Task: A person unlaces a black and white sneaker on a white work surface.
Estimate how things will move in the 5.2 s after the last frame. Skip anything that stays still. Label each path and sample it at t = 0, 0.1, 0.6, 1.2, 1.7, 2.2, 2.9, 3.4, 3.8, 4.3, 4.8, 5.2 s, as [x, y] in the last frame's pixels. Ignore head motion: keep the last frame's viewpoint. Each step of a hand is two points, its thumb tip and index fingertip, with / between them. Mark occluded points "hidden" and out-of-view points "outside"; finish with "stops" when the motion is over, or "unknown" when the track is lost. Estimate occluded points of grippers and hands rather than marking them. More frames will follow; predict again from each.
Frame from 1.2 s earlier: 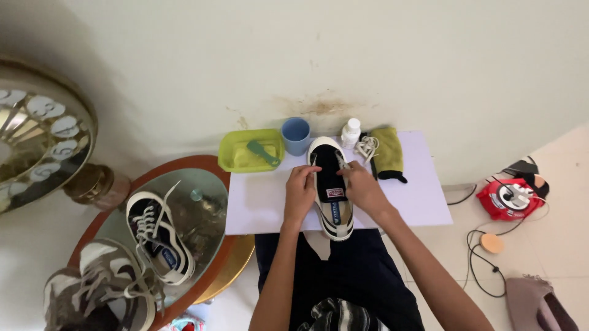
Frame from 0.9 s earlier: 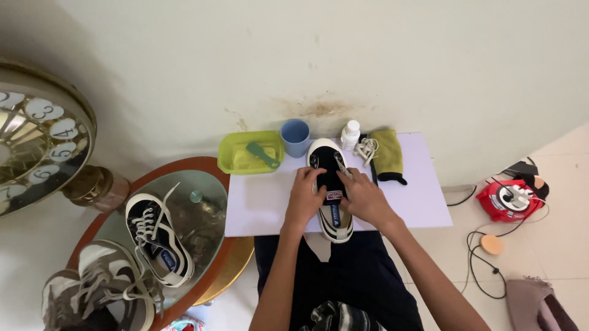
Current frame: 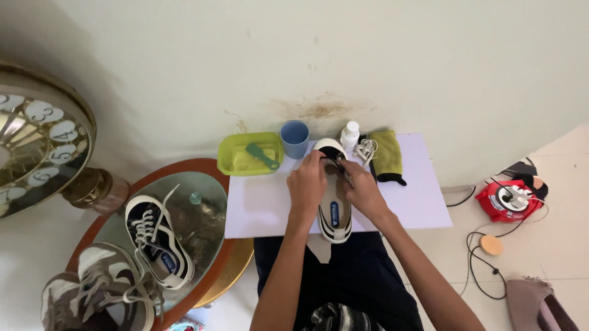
black and white sneaker without laces: [333, 191] [335, 192] [336, 195] [338, 197] [337, 197] [337, 196] [343, 199] stops
left hand: [321, 163]/[322, 160] [318, 157]/[319, 157] [318, 143]/[317, 144] [314, 145]/[318, 149] [332, 173]/[329, 153] [325, 162]/[319, 157] [323, 158]/[315, 163] [324, 155]/[312, 148] [314, 155]/[323, 170] [333, 180]/[339, 166] [323, 185]/[331, 174] [314, 203]/[328, 170]
right hand: [346, 182]/[338, 161] [352, 183]/[340, 160] [356, 186]/[345, 163] [344, 144]/[335, 156] [339, 175]/[332, 157] [339, 166]/[339, 161] [340, 162]/[341, 162] [338, 160]/[338, 160] [341, 156]/[339, 157] [360, 145]/[335, 168] [351, 167]/[344, 173] [337, 168]/[337, 176]

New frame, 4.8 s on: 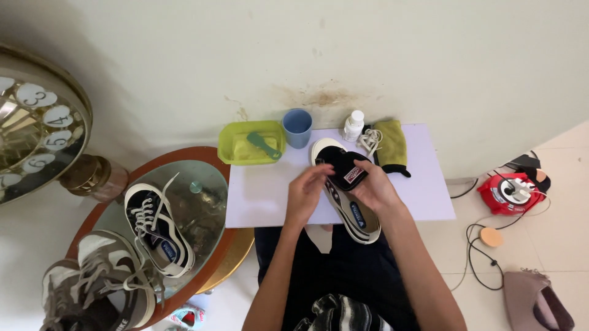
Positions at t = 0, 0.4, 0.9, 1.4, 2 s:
black and white sneaker without laces: [345, 191] [342, 193] [331, 186] stops
left hand: [324, 176]/[332, 165] [315, 194]/[329, 160] [322, 204]/[315, 153] [316, 201]/[305, 164] [281, 141]/[259, 133]
right hand: [353, 157]/[346, 163] [339, 159]/[338, 167] [321, 157]/[322, 164] [336, 161]/[320, 171] [318, 169]/[313, 171]

